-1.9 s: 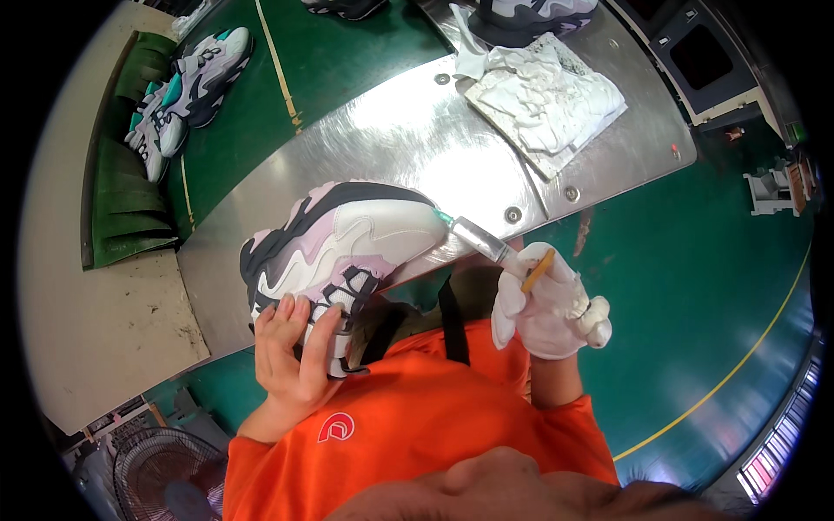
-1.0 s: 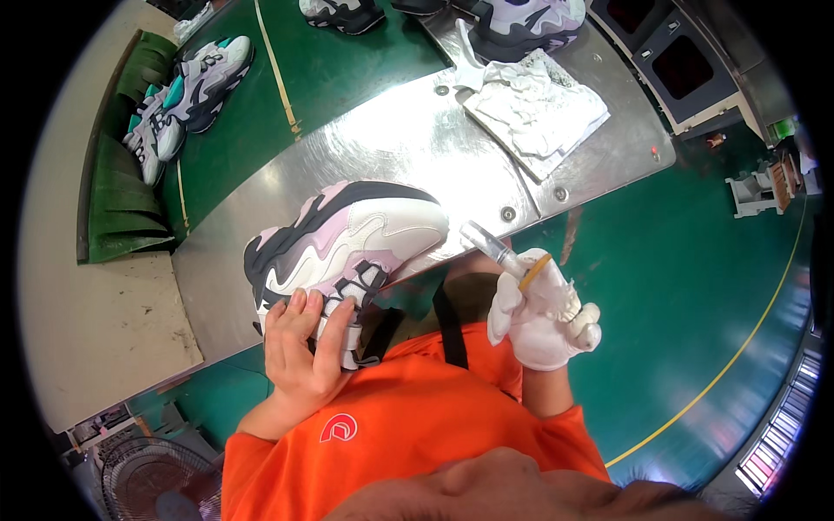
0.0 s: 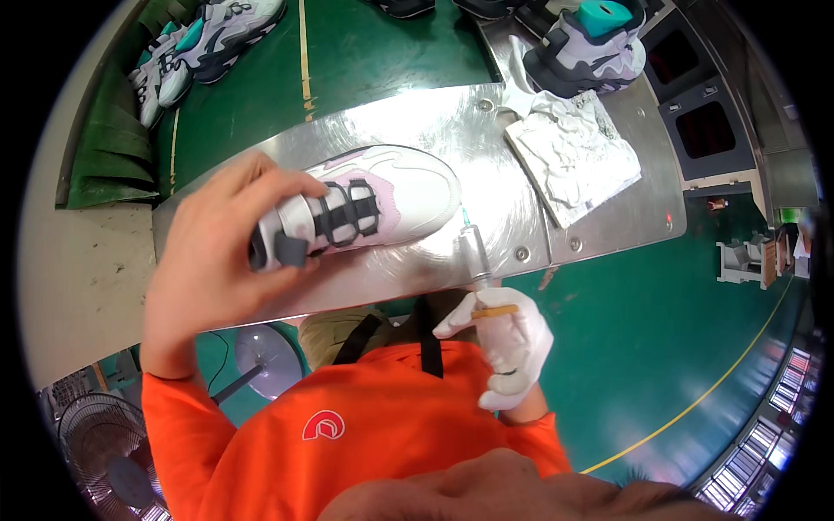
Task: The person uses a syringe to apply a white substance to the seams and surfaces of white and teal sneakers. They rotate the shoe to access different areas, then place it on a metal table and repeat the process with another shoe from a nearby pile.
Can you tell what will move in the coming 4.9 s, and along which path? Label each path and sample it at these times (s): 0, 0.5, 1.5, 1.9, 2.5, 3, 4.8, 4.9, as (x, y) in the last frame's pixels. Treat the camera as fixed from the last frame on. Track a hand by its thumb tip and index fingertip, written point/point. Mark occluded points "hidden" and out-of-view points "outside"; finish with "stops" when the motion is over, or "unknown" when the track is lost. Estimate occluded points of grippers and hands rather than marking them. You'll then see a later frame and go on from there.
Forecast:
clear syringe with teal tip: (481, 274) (469, 269) (257, 185) (496, 111) (693, 8) (543, 199) stops
white, lilac and black sneaker: (358, 206) (346, 185) (233, 199) (250, 204) (322, 272) (227, 57) (189, 52) (189, 52)
white, lilac and black sneaker: (404, 7) (404, 7) (404, 7) (404, 7) (404, 7) (404, 7) (310, 193) (314, 194)
left hand: (284, 261)/(308, 195) (376, 164)/(409, 126) (146, 131)/(199, 70) (224, 109)/(246, 50) (401, 166)/(394, 47) (161, 70)/(175, 69) (283, 274)/(301, 268) (284, 280)/(303, 274)
right hand: (475, 398)/(474, 298) (459, 383)/(461, 296) (402, 391)/(258, 188) (599, 377)/(541, 124) (444, 303)/(714, 13) (510, 215)/(572, 177) (521, 233)/(551, 184) (520, 234)/(551, 184)

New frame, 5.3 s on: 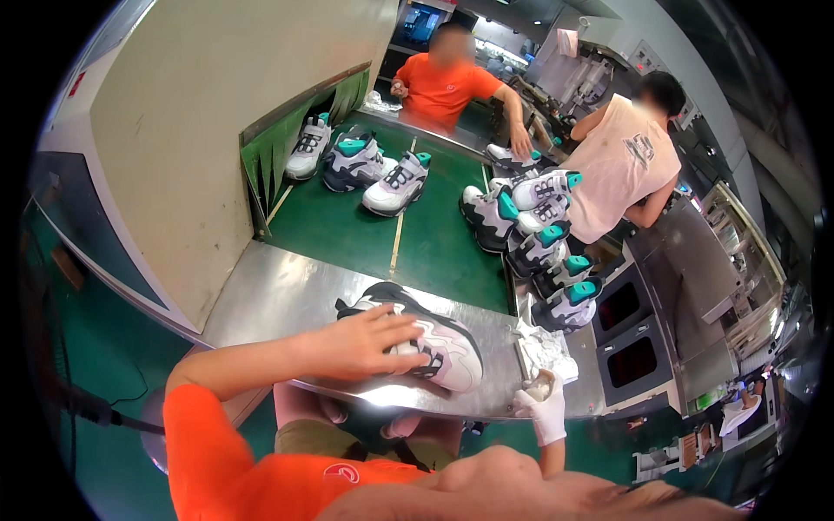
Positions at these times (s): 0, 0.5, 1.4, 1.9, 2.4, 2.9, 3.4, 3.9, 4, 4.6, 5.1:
clear syringe with teal tip: (534, 380) (539, 376) (476, 336) (456, 334) (459, 334) (468, 338) (485, 349) (502, 369) (503, 374) (503, 395) (501, 407)
white, lilac and black sneaker: (414, 339) (413, 346) (400, 340) (388, 336) (393, 337) (398, 338) (402, 340) (417, 344) (416, 345) (410, 362) (411, 366)
left hand: (388, 363)/(422, 356) (385, 371)/(409, 355) (385, 367)/(406, 358) (391, 363)/(408, 354) (391, 364)/(409, 356) (388, 363)/(409, 354) (382, 365)/(405, 350) (384, 365)/(408, 344) (382, 368)/(408, 345) (391, 407)/(401, 381) (388, 410)/(401, 387)
right hand: (515, 394)/(538, 373) (518, 403)/(540, 373) (547, 376)/(483, 340) (533, 364)/(467, 337) (536, 360)/(470, 337) (540, 351)/(482, 332) (548, 360)/(492, 350) (562, 397)/(503, 373) (564, 405)/(505, 378) (553, 440)/(506, 396) (544, 455)/(503, 407)

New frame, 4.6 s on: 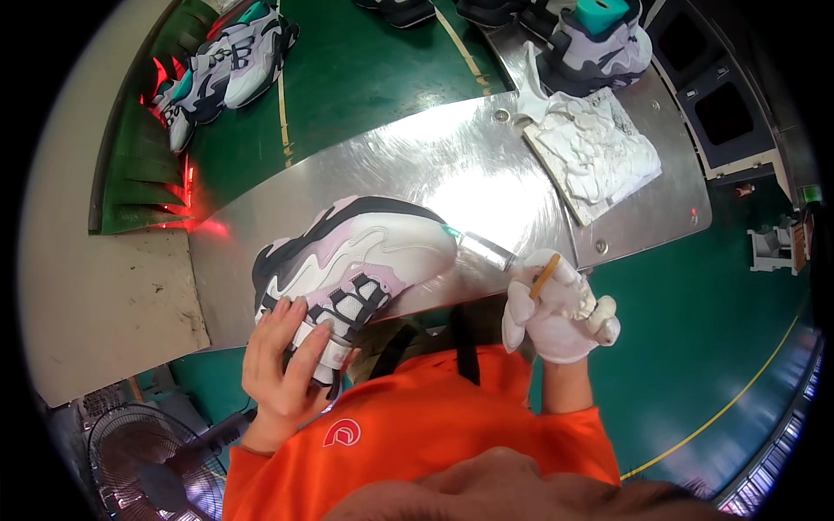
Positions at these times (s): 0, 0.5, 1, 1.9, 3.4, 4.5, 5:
clear syringe with teal tip: (512, 263) (516, 283) (504, 293) (460, 287) (373, 147) hidden hidden
white, lilac and black sneaker: (345, 271) (352, 271) (348, 270) (342, 217) (295, 296) (257, 58) (257, 58)
white, lilac and black sneaker: (397, 12) (397, 12) (397, 12) (397, 12) (397, 12) (397, 12) (378, 3)
left hand: (344, 346)/(322, 324) (347, 347)/(331, 327) (348, 348)/(331, 324) (249, 257)/(310, 171) (365, 291)/(380, 112) (309, 55)/(284, 31) outside
right hand: (616, 338)/(520, 261) (601, 367)/(523, 278) (566, 398)/(502, 284) (458, 389)/(448, 312) (388, 342)/(384, 132) (545, 243)/(596, 201) (533, 243)/(587, 199)

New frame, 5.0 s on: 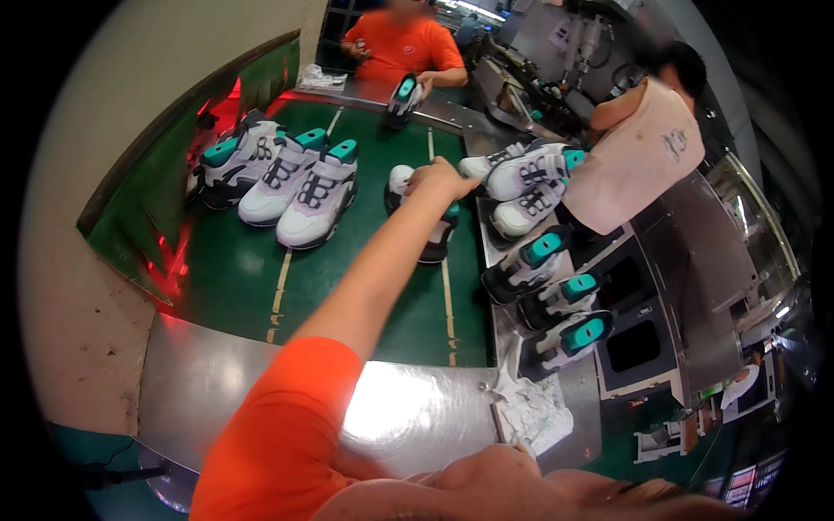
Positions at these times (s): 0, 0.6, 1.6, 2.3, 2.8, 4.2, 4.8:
clear syringe with teal tip: hidden (503, 445) (521, 447) (498, 495) (489, 487) (503, 502) (489, 503)
white, lilac and black sneaker: (424, 212) (398, 288) (361, 443) (358, 443) (355, 439) (345, 452) (358, 447)
left hand: (468, 182)/(435, 164) (382, 309)/(407, 290) (331, 505)/(345, 506) (325, 500)/(344, 504) (325, 504)/(344, 504) outside/(362, 519) (350, 513)/(371, 503)
right hand: (472, 470)/(516, 445) (471, 454)/(517, 430) (505, 473)/(528, 434) outside/(503, 489) outside/(493, 481) outside/(505, 498) outside/(488, 504)

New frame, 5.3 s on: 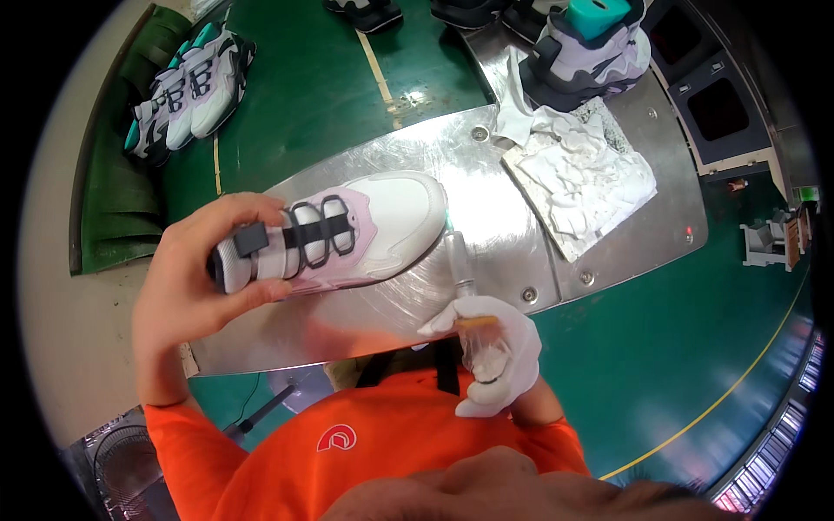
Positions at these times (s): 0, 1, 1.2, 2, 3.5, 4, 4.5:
clear syringe with teal tip: (465, 287) (449, 329) (223, 329) (245, 231) (541, 217) (569, 225) (536, 200)
white, lilac and black sneaker: (336, 234) (212, 347) (171, 350) (238, 256) (237, 86) (229, 54) (232, 70)
white, lilac and black sneaker: (365, 13) (365, 13) (365, 13) (365, 13) (365, 13) (365, 13) (321, 7)
left hand: (278, 298)/(273, 226) (246, 225)/(302, 131) (118, 237)/(161, 143) (157, 203)/(185, 191) (221, 139)/(196, 139) (277, 44)/(268, 33) outside
right hand: (454, 403)/(454, 300) (549, 509)/(443, 336) outside/(245, 314) (276, 298)/(265, 228) (495, 276)/(552, 205) (497, 291)/(561, 212) (485, 259)/(533, 186)

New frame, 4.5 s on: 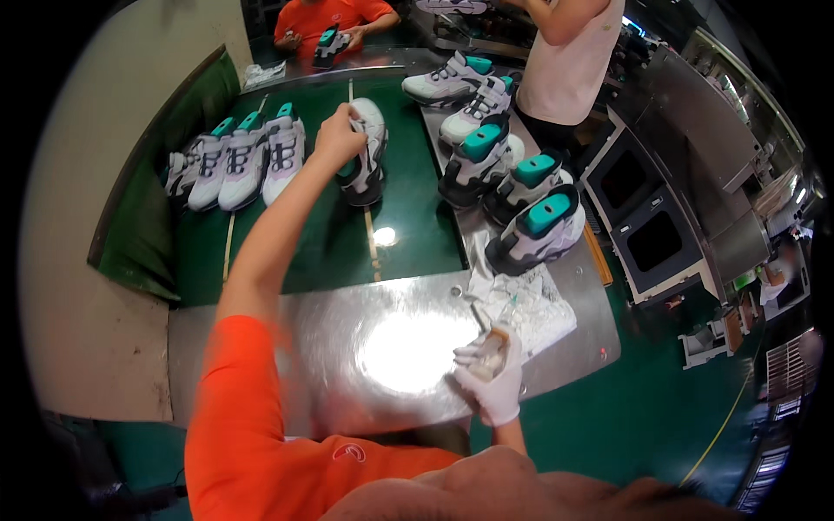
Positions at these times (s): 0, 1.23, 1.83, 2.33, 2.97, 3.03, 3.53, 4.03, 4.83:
clear syringe with teal tip: (489, 336) (437, 420) (473, 397) (475, 409) (467, 417) (465, 417) (452, 398) (431, 400) (462, 388)
white, lilac and black sneaker: (362, 152) (328, 391) (341, 382) (340, 381) (344, 382) (345, 381) (362, 348) (361, 338) (346, 371)
left hand: (356, 138)/(348, 120) (310, 455)/(312, 453) (328, 446)/(336, 443) (327, 443)/(333, 442) (331, 442)/(334, 441) (331, 441)/(334, 439) (319, 391)/(335, 378) (341, 335)/(371, 297) (367, 339)/(386, 286)
right hand: (451, 373)/(487, 327) (509, 477)/(445, 413) (547, 451)/(477, 399) (538, 473)/(486, 415) (511, 493)/(470, 421) (502, 498)/(468, 424) (449, 487)/(444, 408) (421, 472)/(421, 411) (523, 496)/(458, 396)

